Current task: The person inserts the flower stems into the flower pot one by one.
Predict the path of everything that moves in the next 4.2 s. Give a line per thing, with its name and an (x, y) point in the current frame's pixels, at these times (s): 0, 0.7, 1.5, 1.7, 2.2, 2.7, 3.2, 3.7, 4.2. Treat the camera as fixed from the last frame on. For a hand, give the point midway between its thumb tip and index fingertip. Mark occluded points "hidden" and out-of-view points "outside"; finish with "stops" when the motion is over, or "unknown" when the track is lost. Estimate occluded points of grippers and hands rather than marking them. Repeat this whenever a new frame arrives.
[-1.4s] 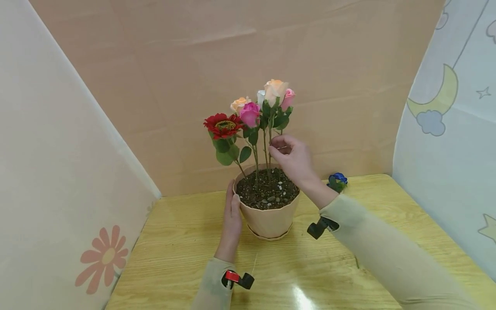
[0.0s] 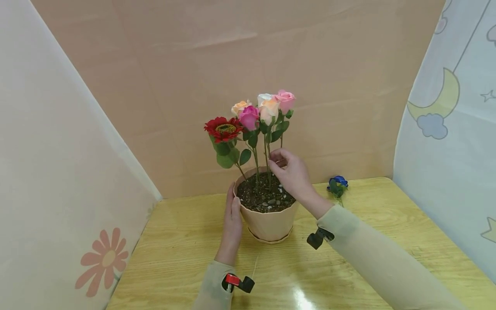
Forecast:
right hand: (273, 160) (269, 162) (272, 161) (274, 159) (290, 157) (317, 159) (339, 169) (352, 189) (354, 204)

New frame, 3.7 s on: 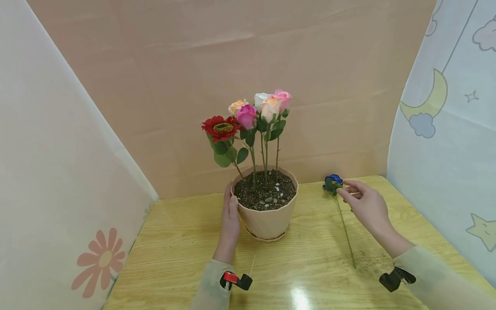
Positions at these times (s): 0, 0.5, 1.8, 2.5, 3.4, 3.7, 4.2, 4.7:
blue rose: (333, 188) (333, 188) (335, 188) (331, 171) (329, 125) (323, 108) (314, 89) (293, 110)
right hand: (347, 186) (349, 201) (350, 216) (347, 204) (334, 170) (323, 157) (305, 140) (292, 149)

